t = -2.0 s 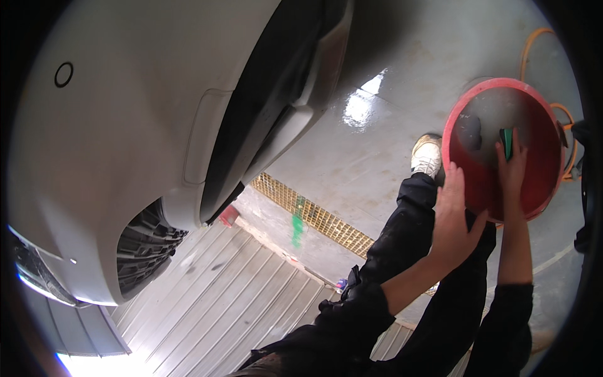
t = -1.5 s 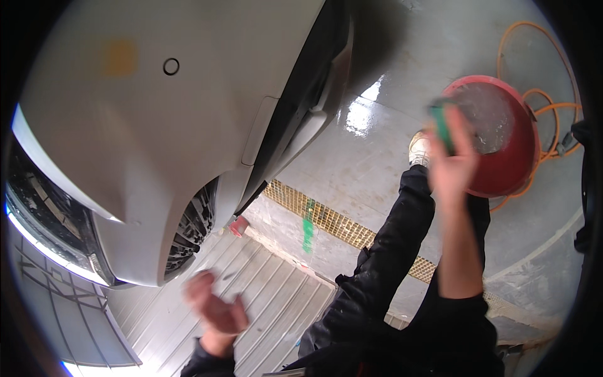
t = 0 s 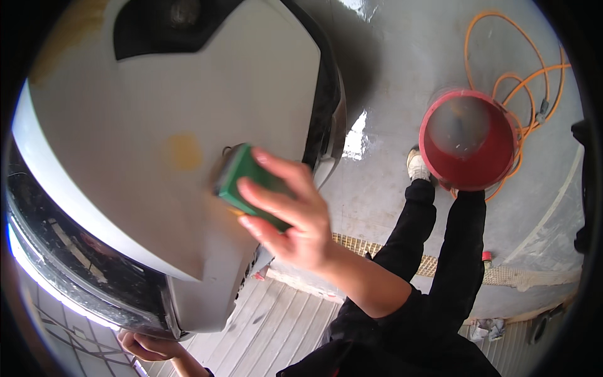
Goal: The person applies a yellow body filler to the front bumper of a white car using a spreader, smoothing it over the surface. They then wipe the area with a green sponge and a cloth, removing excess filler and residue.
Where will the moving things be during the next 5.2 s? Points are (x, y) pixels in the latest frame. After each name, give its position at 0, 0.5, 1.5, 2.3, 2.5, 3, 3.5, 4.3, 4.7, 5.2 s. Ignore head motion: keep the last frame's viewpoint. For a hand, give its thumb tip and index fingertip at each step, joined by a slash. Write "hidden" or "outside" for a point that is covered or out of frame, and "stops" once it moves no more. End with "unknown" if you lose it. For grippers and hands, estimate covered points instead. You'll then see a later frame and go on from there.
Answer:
green sanding sponge block with yellow paper: (253, 186) (212, 131) (212, 191) (420, 147) (463, 118) (302, 156) (213, 147) (228, 179) (232, 137) (222, 139)
left hand: (135, 335)/(136, 331) (136, 334)/(143, 335) (144, 336)/(142, 332) (137, 338)/(140, 338) (134, 344)/(135, 340) (137, 338)/(141, 337) (140, 338)/(147, 341) (141, 338)/(140, 330) stops
right hand: (256, 209)/(256, 181) (210, 176)/(199, 135) (195, 195)/(184, 150) (409, 168)/(421, 149) (458, 123)/(467, 115) (312, 186)/(317, 151) (213, 200)/(195, 160) (216, 201)/(196, 173) (227, 161)/(201, 125) (216, 179)/(193, 147)

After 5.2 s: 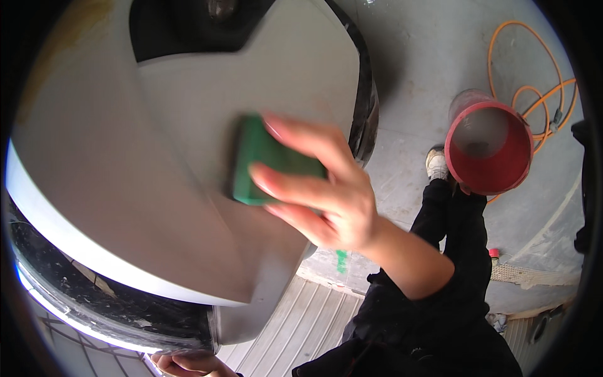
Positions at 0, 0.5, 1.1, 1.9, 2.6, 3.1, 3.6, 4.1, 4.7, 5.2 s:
green sanding sponge block with yellow paper: (275, 163) (277, 181) (324, 119) (281, 291) (288, 281) (297, 302) (305, 315) (276, 146) (357, 220) (504, 181)
left hand: (173, 358)/(169, 346) (172, 356)/(170, 345) (173, 357)/(174, 347) (171, 356)/(170, 347) (175, 355)/(171, 346) (177, 355)/(171, 346) (176, 354)/(168, 345) (177, 353)/(167, 344) (178, 346)/(180, 347) (192, 315)/(176, 324)
right hand: (265, 204)/(247, 180) (262, 202)/(242, 172) (307, 156)/(331, 95) (299, 314)/(273, 257) (301, 300)/(281, 239) (307, 321)/(285, 266) (317, 336)/(271, 277) (271, 199)/(269, 139) (351, 239)/(355, 206) (500, 193)/(505, 174)

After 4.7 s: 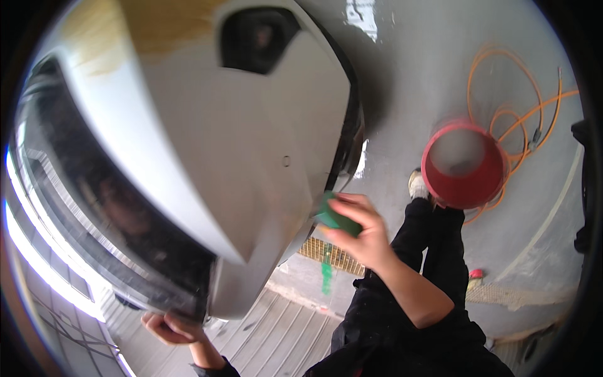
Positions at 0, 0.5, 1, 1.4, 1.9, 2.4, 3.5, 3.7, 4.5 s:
green sanding sponge block with yellow paper: (338, 217) (477, 216) (490, 246) (483, 242) (468, 232) (466, 222) (460, 184) stops
dark blue-gray cloth: hidden (127, 303) (121, 269) (234, 164) (280, 103) (295, 129) (333, 292) (333, 289) (137, 251)
left hand: (166, 315)/(166, 319) (186, 285)/(169, 291) (124, 262)/(117, 256) (277, 197)/(266, 153) (305, 141)/(292, 97) (315, 175)/(305, 134) (335, 293)/(332, 288) (327, 299)/(321, 295) (354, 335)/(335, 330)
right hand: (332, 229)/(337, 201) (472, 203)/(478, 187) (485, 233)/(494, 223) (477, 231)/(486, 221) (462, 220)/(470, 211) (464, 209)/(459, 200) (466, 251)/(469, 249) (483, 260)/(477, 258) (481, 244)/(483, 234)

